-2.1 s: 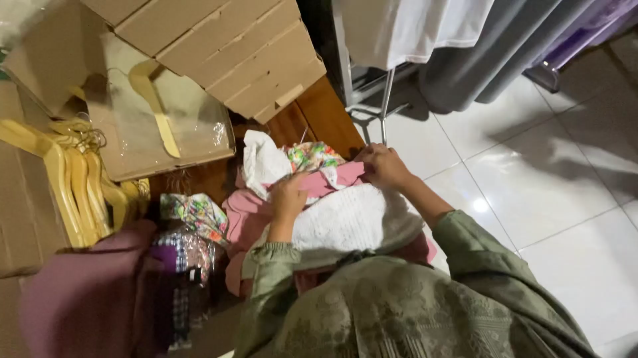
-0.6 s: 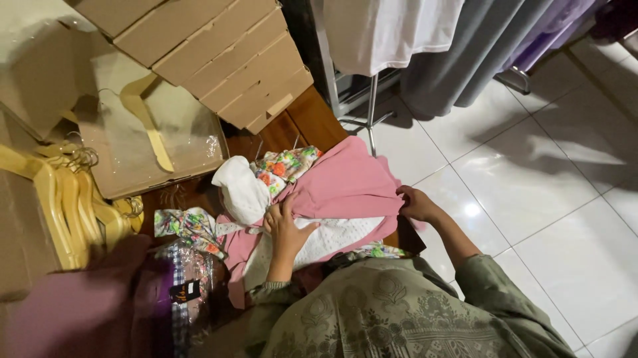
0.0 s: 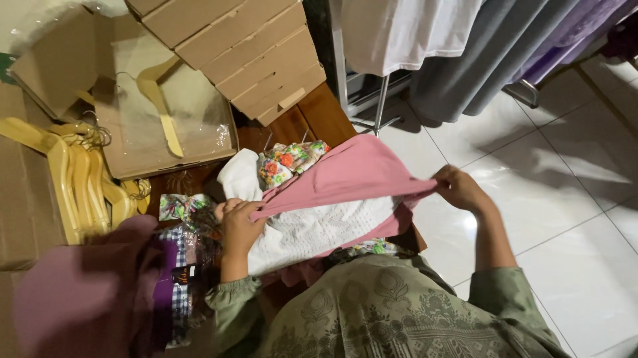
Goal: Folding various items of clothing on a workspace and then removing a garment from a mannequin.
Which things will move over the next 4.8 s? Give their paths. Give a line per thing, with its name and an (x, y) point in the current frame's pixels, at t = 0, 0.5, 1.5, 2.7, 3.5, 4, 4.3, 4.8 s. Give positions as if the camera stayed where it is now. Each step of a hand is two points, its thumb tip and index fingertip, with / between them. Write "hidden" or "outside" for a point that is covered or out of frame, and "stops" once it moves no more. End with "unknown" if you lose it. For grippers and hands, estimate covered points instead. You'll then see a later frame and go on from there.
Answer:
pink dress with white lace top and sleeves: (329, 204) (332, 213) (317, 221) (301, 230) (315, 217) (313, 228) (317, 224) (320, 220)
left hand: (270, 215)/(264, 206) (268, 224)/(262, 214) (271, 249)/(268, 234) (248, 230)/(217, 230) (250, 234)/(225, 227) (288, 238)/(284, 220) (256, 228)/(258, 218) (264, 230)/(263, 224)
right hand: (433, 186)/(432, 182) (399, 166)/(404, 144) (326, 210)/(312, 198) (321, 214)/(302, 191) (391, 198)/(391, 202) (407, 177)/(405, 176) (422, 178)/(425, 187) (375, 184)/(374, 163)

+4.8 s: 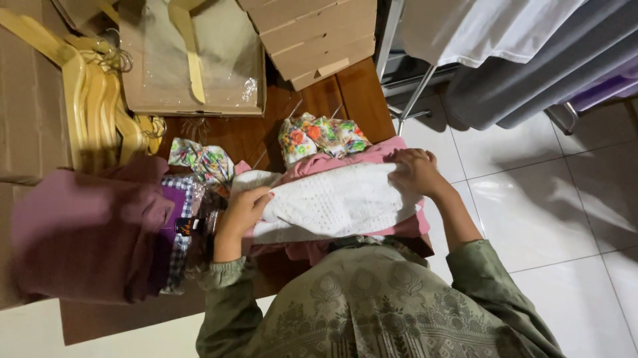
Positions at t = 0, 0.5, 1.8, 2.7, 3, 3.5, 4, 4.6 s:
pink dress with white lace top and sleeves: (329, 199) (325, 201) (260, 207) (322, 183) (330, 183) (327, 182) (352, 179) (332, 182)
left hand: (272, 197)/(272, 190) (259, 205)/(208, 207) (126, 184)/(134, 175) (299, 174)/(298, 160) (341, 184)/(331, 178) (337, 173)/(331, 170) (323, 184)/(314, 161) (297, 188)/(283, 172)
right hand: (392, 176)/(396, 155) (411, 161)/(414, 153) (253, 237)/(226, 213) (367, 159)/(376, 151) (411, 199)/(412, 185) (377, 194)/(377, 159) (404, 167)/(407, 138) (381, 174)/(393, 149)

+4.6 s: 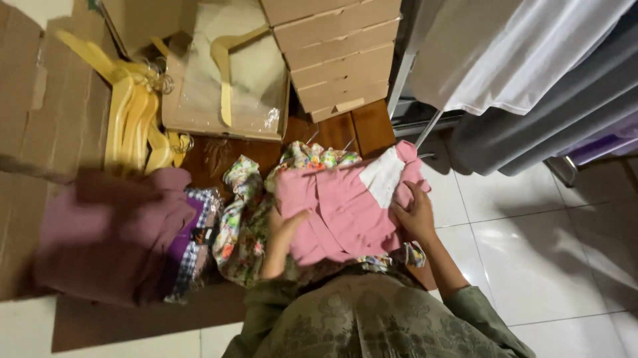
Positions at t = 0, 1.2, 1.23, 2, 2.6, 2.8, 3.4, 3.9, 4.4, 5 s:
pink dress with white lace top and sleeves: (344, 209) (316, 211) (317, 211) (315, 214) (318, 215) (317, 218) (315, 213) (314, 212) (315, 211) (310, 214)
left hand: (310, 212)/(298, 195) (368, 235)/(372, 211) (367, 235)/(371, 211) (378, 239)/(372, 203) (363, 222)/(369, 215) (357, 218)/(362, 215) (355, 216)/(359, 209) (365, 229)/(364, 204) (359, 213)/(361, 203) (352, 223)/(342, 201)
right hand: (393, 205)/(406, 182) (417, 231)/(415, 221) (417, 229)/(416, 220) (413, 218)/(412, 217) (432, 224)/(427, 214) (435, 212)/(428, 212) (396, 181)/(399, 183) (400, 179)/(396, 174) (419, 213)/(413, 212) (340, 185)/(345, 177)

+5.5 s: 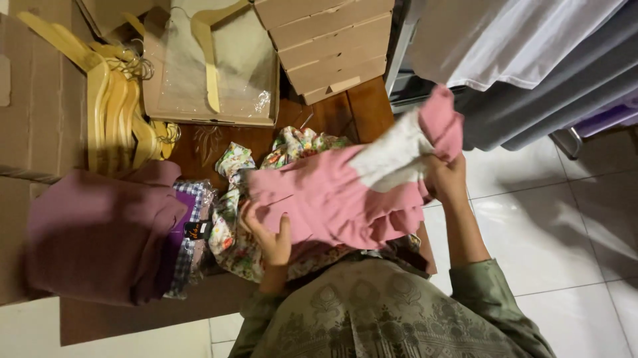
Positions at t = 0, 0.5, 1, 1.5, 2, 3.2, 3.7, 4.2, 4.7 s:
pink dress with white lace top and sleeves: (344, 194) (341, 201) (303, 206) (325, 199) (328, 197) (316, 201) stops
left hand: (286, 213)/(261, 201) (280, 210)/(272, 202) (221, 213)/(187, 204) (326, 200)/(307, 171) (357, 216)/(348, 187) (402, 170)/(392, 160) (404, 163)/(399, 164) (387, 168)/(384, 168) (389, 170)/(385, 170)
right hand: (427, 157)/(424, 148) (418, 179)/(418, 183) (346, 207)/(349, 216) (419, 158)/(418, 155) (418, 178)/(423, 177) (423, 162)/(418, 157) (416, 164)/(416, 164) (405, 169)/(401, 179) (406, 179)/(402, 180)

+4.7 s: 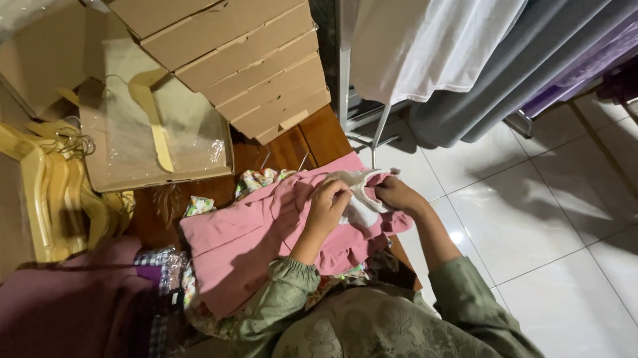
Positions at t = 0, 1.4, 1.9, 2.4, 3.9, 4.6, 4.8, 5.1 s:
left hand: (351, 191)/(347, 192) (346, 200)/(338, 197) (343, 167)/(346, 169) (347, 170)/(357, 161) (348, 180)/(365, 151) (337, 191)/(355, 143) (345, 184)/(357, 142) (373, 162)/(384, 128)
right hand: (373, 191)/(370, 193) (361, 192)/(367, 161) (372, 214)/(358, 197) (374, 207)/(375, 194) (383, 201)/(387, 190) (407, 185)/(409, 183) (403, 191)/(403, 186) (418, 188)/(424, 177)

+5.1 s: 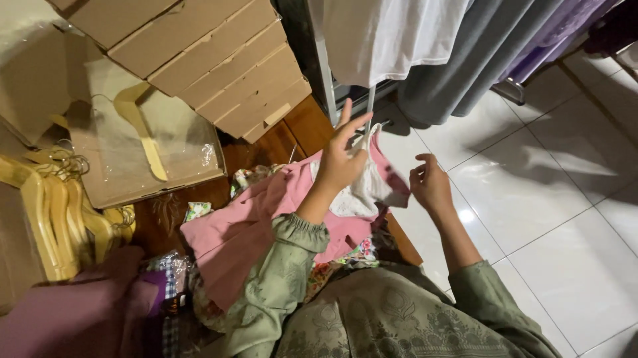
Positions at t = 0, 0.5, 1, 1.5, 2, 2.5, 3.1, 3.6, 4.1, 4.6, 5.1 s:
pink dress with white lace top and sleeves: (287, 219) (291, 226) (300, 231) (284, 234) (287, 232) (309, 217) (309, 221) (275, 238) (315, 235) (306, 219) (297, 226)
left hand: (362, 151)/(369, 116) (306, 229)/(303, 212) (229, 266)/(200, 263) (299, 246)/(280, 225) (302, 249)/(284, 226) (278, 245)/(264, 231) (252, 274)/(256, 259) (241, 264)/(236, 250) (338, 254)/(322, 227) (303, 265)/(289, 246) (277, 254)/(270, 239)
right hand: (412, 173)/(417, 161) (346, 193)/(343, 176) (324, 229)/(314, 208) (366, 175)/(384, 163) (351, 193)/(346, 183) (406, 133)/(411, 125) (323, 249)/(316, 215) (287, 274)/(270, 246) (338, 198)/(320, 195) (304, 194)/(298, 177) (320, 221)/(311, 197)

